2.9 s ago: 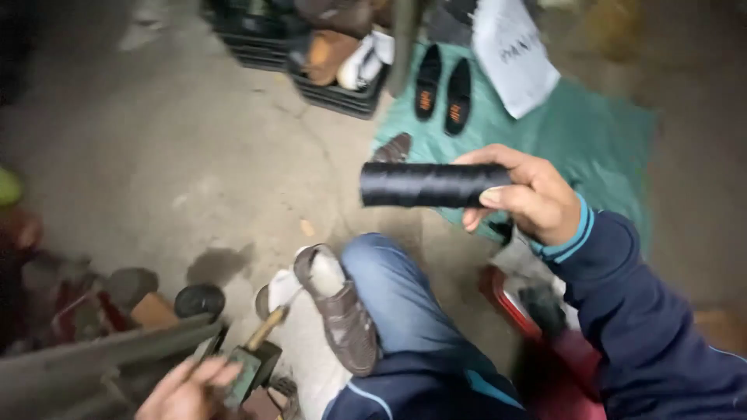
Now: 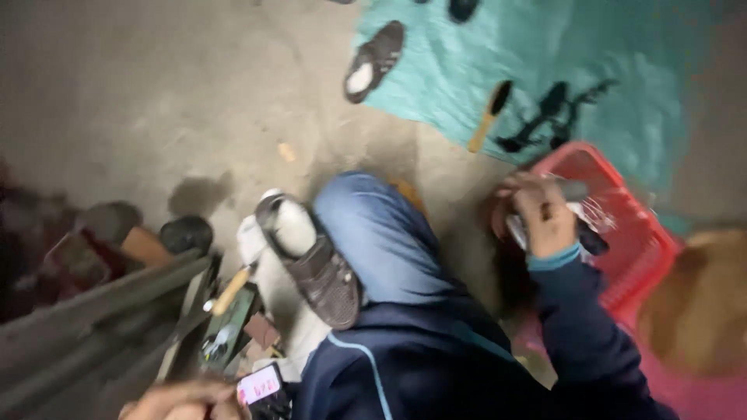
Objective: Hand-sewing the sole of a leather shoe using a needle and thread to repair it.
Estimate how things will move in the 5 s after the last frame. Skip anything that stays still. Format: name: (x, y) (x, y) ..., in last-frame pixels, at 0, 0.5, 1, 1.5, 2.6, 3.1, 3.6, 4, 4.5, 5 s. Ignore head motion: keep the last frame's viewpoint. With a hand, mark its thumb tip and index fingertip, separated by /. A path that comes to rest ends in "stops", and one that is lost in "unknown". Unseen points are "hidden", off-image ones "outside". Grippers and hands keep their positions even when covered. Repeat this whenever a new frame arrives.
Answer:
wooden-handled stitching awl: (235, 288) (235, 288) hidden hidden (244, 265) (253, 258) (262, 252) (261, 253) (216, 307) (235, 291)
length of black sewing thread: hidden (96, 360) (234, 287) (255, 278) (278, 231) hidden hidden hidden (266, 253) (266, 253)
left hand: (190, 396)/(228, 390) outside/(28, 368) (185, 307)/(202, 291) (215, 287)/(231, 309) (257, 267)/(246, 264) (267, 258)/(270, 254) (277, 247)/(268, 257) (280, 248)/(267, 255) (250, 294)/(226, 330) (258, 273)/(239, 255)
right hand: (519, 191)/(515, 187) (589, 237)/(580, 233) (507, 211)/(510, 190) (301, 278)/(292, 273) (289, 226)/(285, 222) (298, 226)/(300, 215) (302, 235)/(294, 218) (297, 231)/(255, 240) (309, 229)/(276, 231) (390, 220)/(363, 168)

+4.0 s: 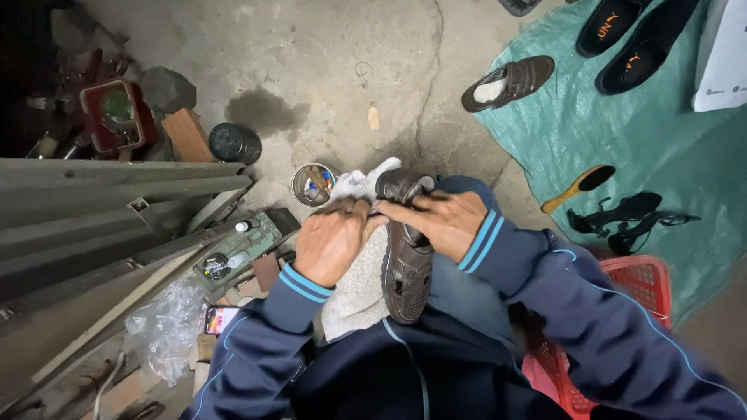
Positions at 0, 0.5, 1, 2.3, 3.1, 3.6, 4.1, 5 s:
brown leather sandal shoe: (405, 249) (411, 248) (410, 245) (411, 241) (413, 242) (413, 242) (411, 239) (444, 190)
wooden-handled stitching awl: (366, 213) (289, 239) (329, 235) hidden hidden hidden (338, 260) (329, 289)
length of black sewing thread: hidden (359, 213) (370, 215) (353, 245) (359, 233) (361, 227) (370, 232) (372, 256)
left hand: (388, 218)/(364, 217) (330, 244)/(283, 264) (356, 231)/(343, 203) (204, 319)/(208, 332) (215, 341)/(226, 349) (254, 366)/(243, 367) (350, 252)/(344, 227) (354, 276)/(369, 268)
right hand: (421, 213)/(377, 201) (425, 216)/(389, 200) (506, 249)/(509, 189) (398, 245)/(411, 170) unknown

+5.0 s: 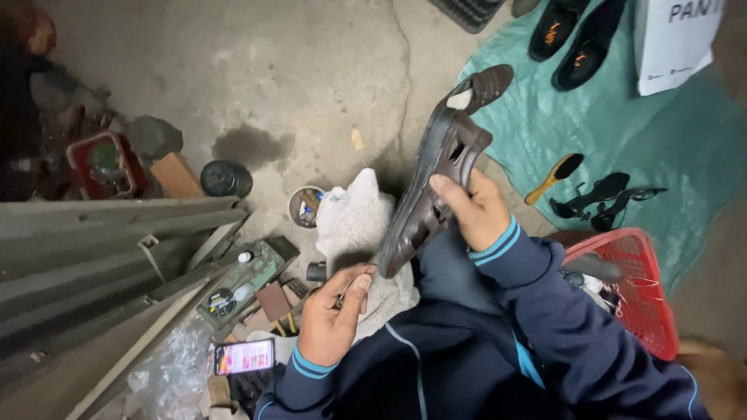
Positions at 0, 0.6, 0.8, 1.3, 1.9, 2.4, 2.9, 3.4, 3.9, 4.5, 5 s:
brown leather sandal shoe: (432, 192) (503, 182) (512, 181) (520, 178) (494, 275) (501, 248) (567, 125) (582, 112) (509, 208) (523, 136) (447, 221)
wooden-handled stitching awl: (340, 299) (403, 297) (405, 300) hidden hidden (403, 218) (378, 289) hidden hidden hidden hidden
length of black sewing thread: (376, 259) (419, 261) (419, 263) (416, 272) (420, 233) (425, 187) (410, 224) hidden hidden (350, 266) (345, 280)
left hand: (362, 280)/(375, 272) (433, 280)/(440, 275) (436, 283)/(442, 280) (440, 284)/(448, 286) (438, 216)/(425, 218) (462, 204)/(455, 194) (418, 276)/(422, 268) (370, 289)/(368, 302) (230, 305)/(236, 308) (302, 280)/(292, 261) (343, 324)/(351, 327)
right hand: (437, 180)/(432, 188) (542, 161)/(533, 156) (556, 159)/(550, 147) (580, 157)/(575, 141) (541, 289)/(531, 286) (509, 231)/(540, 241) (636, 103)/(617, 93) (658, 83)/(644, 71) (533, 151)/(541, 168) (579, 96)/(548, 104) (463, 185)/(464, 199)

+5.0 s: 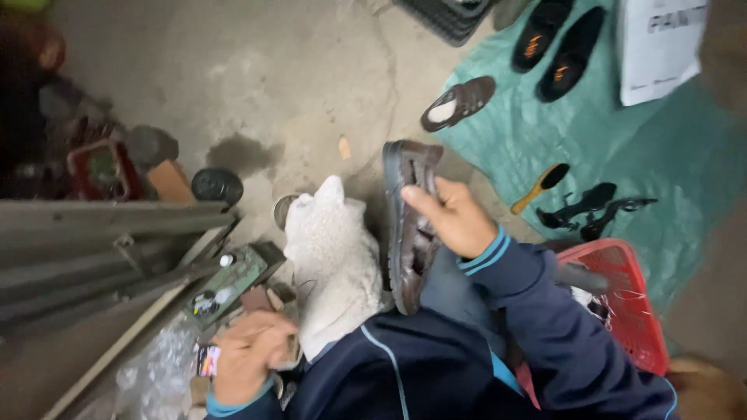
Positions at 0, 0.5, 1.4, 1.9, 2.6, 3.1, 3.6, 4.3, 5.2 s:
brown leather sandal shoe: (410, 226) (370, 246) (395, 253) (412, 250) (370, 245) (372, 238) stops
wooden-handled stitching awl: hidden hidden (196, 369) (349, 286) (333, 258) (337, 248) (333, 255) (332, 253) (332, 245)
length of black sewing thread: (313, 283) (334, 324) (338, 261) (362, 241) (362, 241) (362, 241) (362, 241) hidden hidden
left hand: (292, 325)/(303, 328) (270, 363)/(280, 348) (207, 365)/(202, 355) (349, 308)/(345, 280) (335, 276)/(335, 252) (337, 267)/(338, 245) (336, 269)/(342, 246) (332, 266)/(344, 245) (329, 264)/(354, 234)
right hand: (409, 189)/(414, 204) (354, 248)/(378, 236) (384, 244)/(387, 235) (402, 261)/(405, 239) (360, 246)/(364, 230) (362, 240)/(376, 230) (364, 241)/(371, 218) (362, 243)/(373, 225) (361, 237)/(380, 244)

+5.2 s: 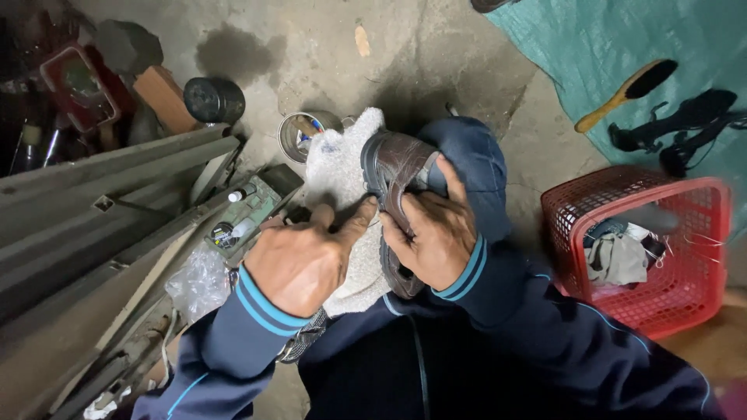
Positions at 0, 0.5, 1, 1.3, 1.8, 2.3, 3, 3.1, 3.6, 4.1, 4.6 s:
wooden-handled stitching awl: (345, 216) (347, 206) (351, 213) (352, 215) (344, 204) (348, 197) (356, 195) stops
length of black sewing thread: hidden hidden hidden hidden (401, 187) (410, 199) (397, 173) (391, 176) (474, 172) (503, 154) (529, 138)
left hand: (342, 240)/(373, 200) (347, 234)/(378, 200) (351, 230)/(382, 205) (356, 230)/(386, 202) (344, 213)/(358, 200) (343, 210)/(354, 202) (356, 204)/(356, 204) (357, 204)/(357, 205) (347, 203)/(355, 203) (354, 203)/(359, 207) (353, 204)/(357, 209)
right hand: (382, 212)/(406, 219) (384, 210)/(404, 216) (385, 209)/(399, 215) (385, 210)/(402, 219) (411, 213)/(422, 195) (448, 215)/(432, 203) (412, 188)/(403, 180) (401, 185)/(395, 176) (589, 204)/(591, 148) unknown

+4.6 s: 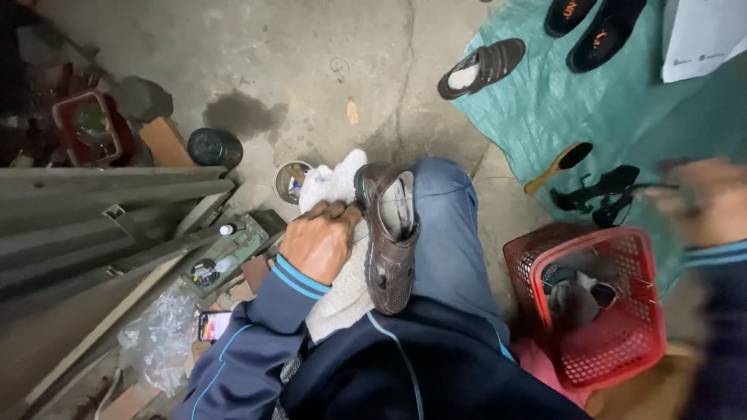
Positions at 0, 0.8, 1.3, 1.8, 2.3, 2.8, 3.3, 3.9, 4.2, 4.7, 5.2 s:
brown leather sandal shoe: (389, 238) (389, 238) (386, 235) (389, 235) (390, 233) (389, 235) (394, 233) (386, 232) (386, 232) (382, 229) (405, 230)
wooden-handled stitching awl: (357, 210) (357, 206) (357, 205) (361, 212) (324, 220) (337, 226) (340, 242) (339, 227) (318, 238) (339, 255) (344, 232)
length of black sewing thread: (490, 178) (413, 218) (387, 217) (365, 216) (347, 215) (356, 224) (359, 233) (364, 229) (356, 230) (360, 228) (372, 209)
left hand: (350, 217)/(352, 224) (350, 216)/(351, 223) (355, 214)/(351, 222) (366, 213)/(349, 224) (361, 226)/(315, 225) (389, 254)/(338, 226) (384, 265)/(345, 235) (351, 215)/(355, 213) (343, 228)/(345, 224) (354, 237)/(350, 225) (354, 222)/(360, 215)
right hand: (660, 184)/(681, 169) (439, 203)/(426, 207) (393, 206)/(385, 190) (403, 210)/(394, 198) (391, 208)/(386, 196) (397, 206)/(401, 206) (460, 197)/(462, 186) (380, 223)/(403, 202) (382, 223)/(401, 203) (374, 217)/(394, 220) (401, 217)/(410, 203)

